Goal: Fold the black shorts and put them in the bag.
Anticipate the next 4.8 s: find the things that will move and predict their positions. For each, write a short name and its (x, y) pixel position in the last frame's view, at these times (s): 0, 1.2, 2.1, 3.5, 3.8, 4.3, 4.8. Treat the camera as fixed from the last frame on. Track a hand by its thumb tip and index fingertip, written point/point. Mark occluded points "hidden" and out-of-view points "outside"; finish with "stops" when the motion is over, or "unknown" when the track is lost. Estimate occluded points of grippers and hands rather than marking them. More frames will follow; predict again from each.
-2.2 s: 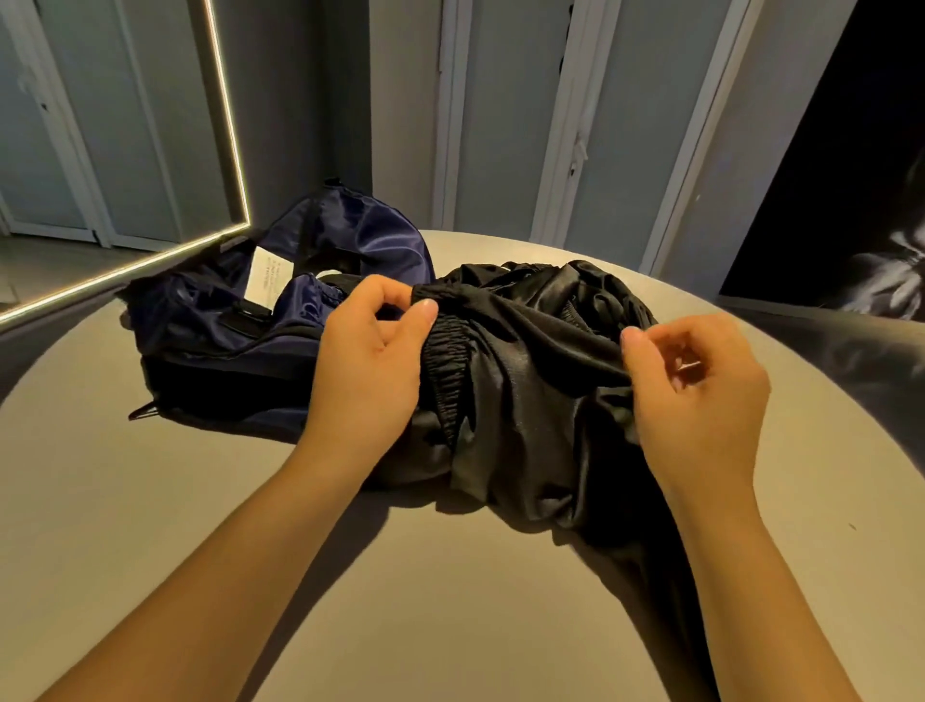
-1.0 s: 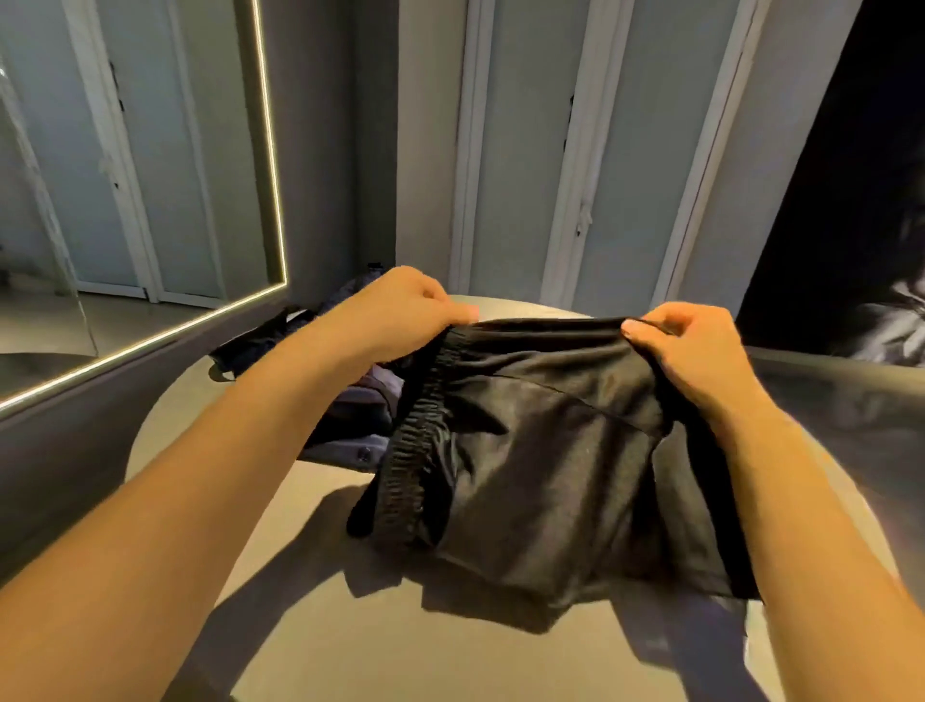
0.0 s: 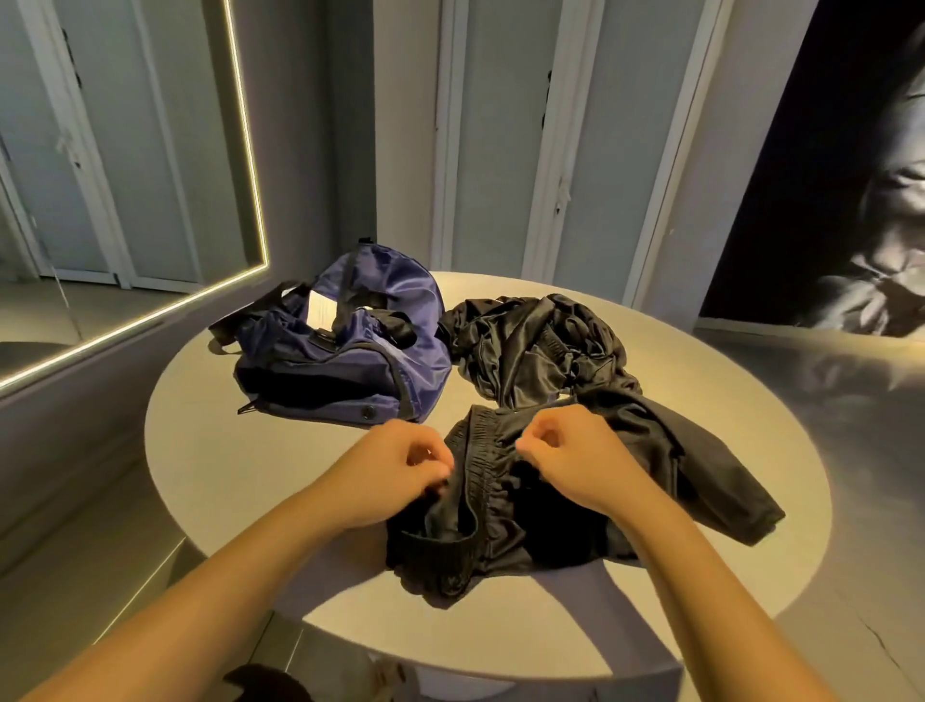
black shorts with white stripes: (578, 499) (490, 393) (514, 318) (457, 384) (574, 321) (510, 265) (515, 273)
left hand: (447, 465)/(453, 471) (412, 97)/(420, 89) outside (337, 60)/(344, 55) (368, 29)/(368, 33) (317, 13)/(325, 36) (339, 21)/(379, 41)
right hand: (515, 437)/(529, 458) (706, 139)/(704, 158) outside (706, 150)/(671, 169) outside outside outside

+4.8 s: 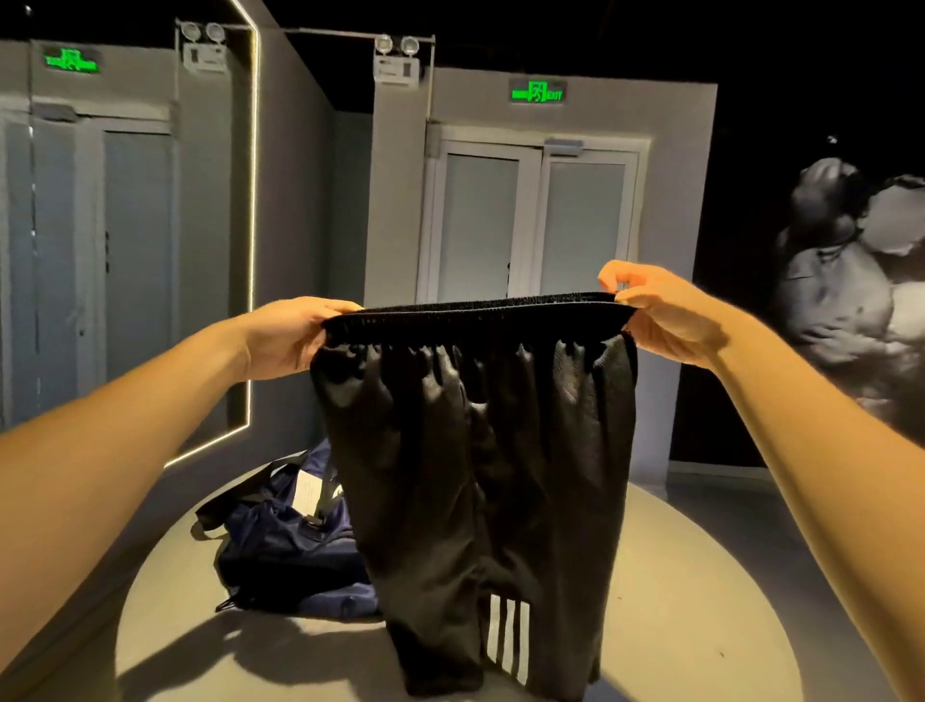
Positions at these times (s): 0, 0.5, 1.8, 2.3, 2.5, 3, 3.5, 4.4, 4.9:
black shorts with white stripes: (480, 485) (479, 526) (502, 516) (516, 522) (513, 533) (503, 381) (500, 572) outside (496, 696)
left hand: (358, 321)/(383, 330) (401, 334)/(394, 362) (392, 308)/(402, 326) (432, 354)/(427, 371) (435, 366)/(426, 385) (449, 264)/(439, 288) (411, 483)/(420, 483) outside (405, 549)/(402, 569)
right hand: (602, 309)/(604, 300) (567, 291)/(586, 331) (598, 326)/(592, 335) (616, 351)/(605, 366) (599, 370)/(590, 381) (614, 268)/(608, 279) (617, 465)/(599, 475) outside (603, 582)/(590, 577)

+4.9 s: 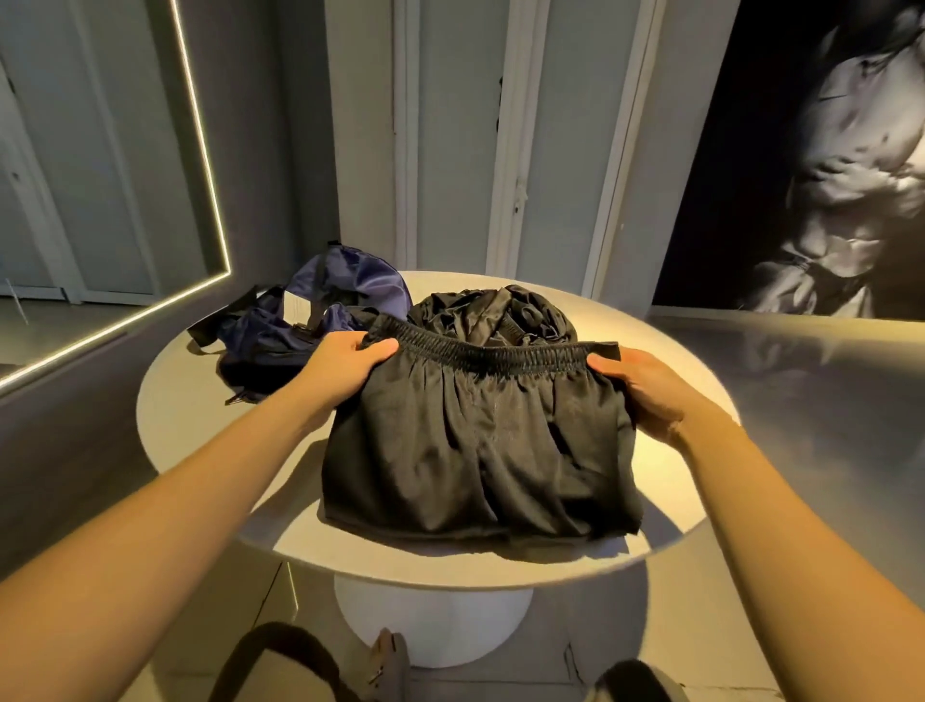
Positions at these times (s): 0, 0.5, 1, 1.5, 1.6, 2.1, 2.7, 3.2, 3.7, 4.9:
black shorts with white stripes: (484, 449) (484, 472) (488, 468) (497, 471) (497, 473) (490, 474) (489, 493) (498, 480) (493, 481) (513, 482)
left hand: (395, 338)/(395, 358) (404, 379)/(391, 390) (423, 376)/(415, 368) (481, 420)/(474, 397) (481, 424)/(474, 400) (469, 432)/(463, 402) (465, 462)/(435, 420) (443, 492)/(434, 444) (444, 514)/(415, 469) (447, 523)/(436, 518)
right hand: (586, 360)/(573, 359) (562, 391)/(563, 403) (557, 394)/(563, 406) (568, 415)/(584, 418) (585, 413)/(593, 422) (509, 440)/(513, 414) (503, 444)/(498, 412) (544, 432)/(538, 404) (558, 519)/(544, 481) (574, 465)/(568, 500)

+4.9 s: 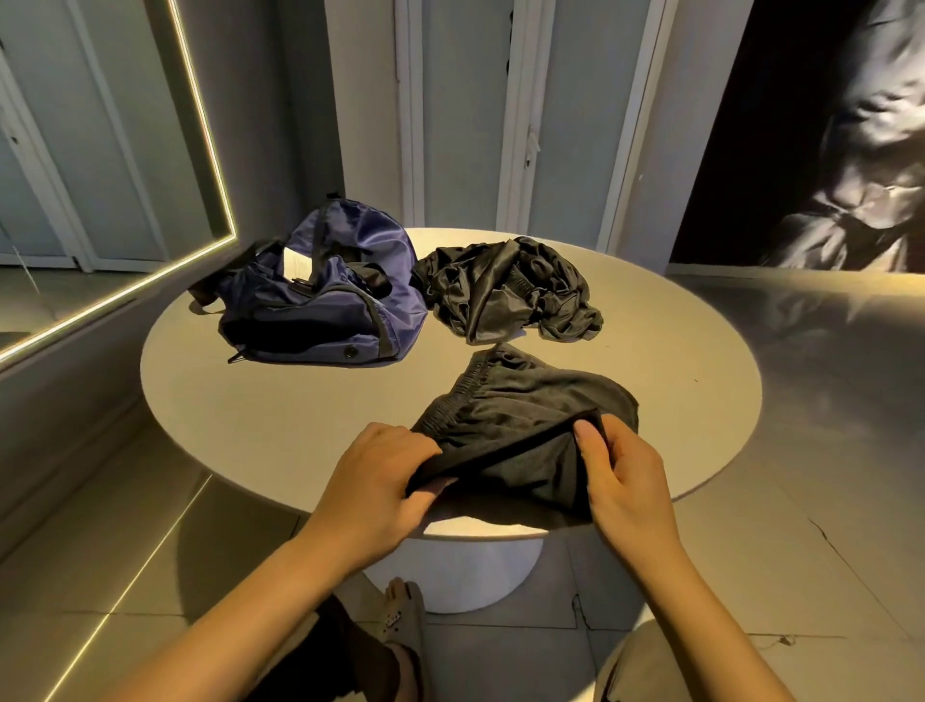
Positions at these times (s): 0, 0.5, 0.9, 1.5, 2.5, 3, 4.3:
black shorts with white stripes: (517, 434) (522, 436) (529, 401) (542, 418) (537, 427) (512, 420) (509, 408)
left hand: (449, 476)/(439, 471) (429, 463)/(436, 466) (499, 341)/(506, 340) (508, 333)/(505, 323) (526, 380)/(525, 365) (510, 382)/(527, 368) (492, 484)/(499, 439)
right hand: (581, 416)/(574, 452) (585, 473)/(564, 480) (621, 366)/(601, 383) (630, 391)/(608, 406) (617, 403)/(620, 429) (555, 409)/(537, 398) (522, 441)/(509, 407)

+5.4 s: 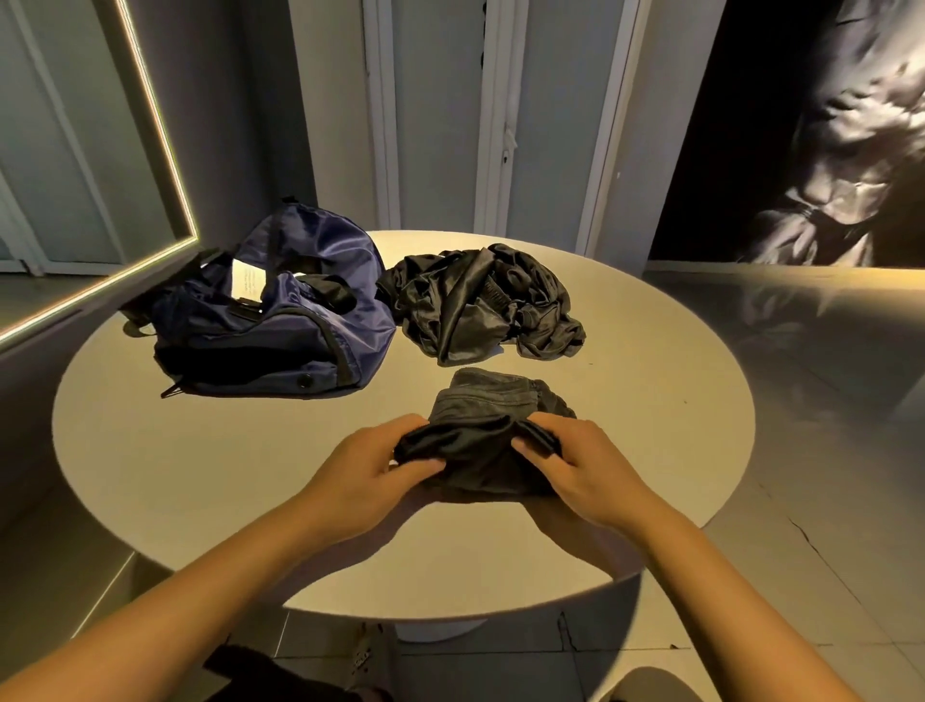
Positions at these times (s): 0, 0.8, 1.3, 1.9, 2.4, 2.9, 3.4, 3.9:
black shorts with white stripes: (484, 434) (497, 403) (488, 402) (482, 418) (453, 413) (419, 419) (429, 412) (411, 417)
navy blue duffel bag: (272, 308) (272, 308) (272, 308) (272, 308) (272, 308) (272, 308) (270, 311) (254, 370)
left hand: (442, 457)/(446, 450) (448, 373)/(433, 372) (448, 361)/(431, 343) (493, 412)/(503, 385) (462, 407)/(450, 363) (449, 450)/(411, 363) (305, 377)/(303, 326) (322, 527)/(294, 442)
right hand: (512, 438)/(520, 458) (530, 392)/(525, 412) (536, 378)/(545, 408) (498, 399)/(483, 387) (438, 453)/(468, 407) (427, 412)/(447, 367) (436, 405)/(475, 366) (419, 394)/(453, 354)

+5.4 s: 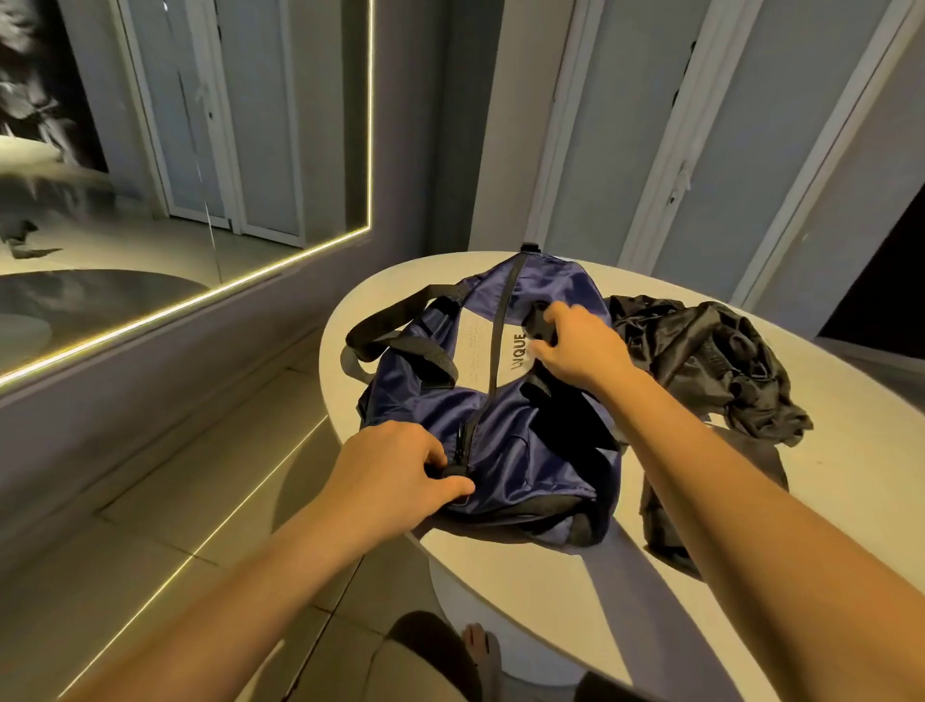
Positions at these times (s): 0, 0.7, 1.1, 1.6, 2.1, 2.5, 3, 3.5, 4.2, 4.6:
navy blue duffel bag: (499, 405) (500, 405) (509, 412) (524, 400) (509, 430) (500, 427) (490, 413) (492, 429) (499, 436) (520, 456)
left hand: (479, 474)/(445, 466) (477, 482)/(447, 457) (464, 490)/(433, 467) (492, 375)/(465, 375) (446, 400)/(430, 418) (492, 308)/(481, 318) (418, 278)/(405, 298) (424, 290)/(413, 313) (435, 331)/(441, 347) (444, 351)/(447, 367)
right hand: (539, 344)/(552, 339) (458, 438)/(466, 424) (482, 398)/(500, 400) (499, 353)/(516, 358) (525, 287)/(536, 296) (512, 260)/(517, 264) (561, 224)/(569, 232) (495, 392)/(517, 411) (520, 403)/(504, 399) (633, 474)/(659, 481)

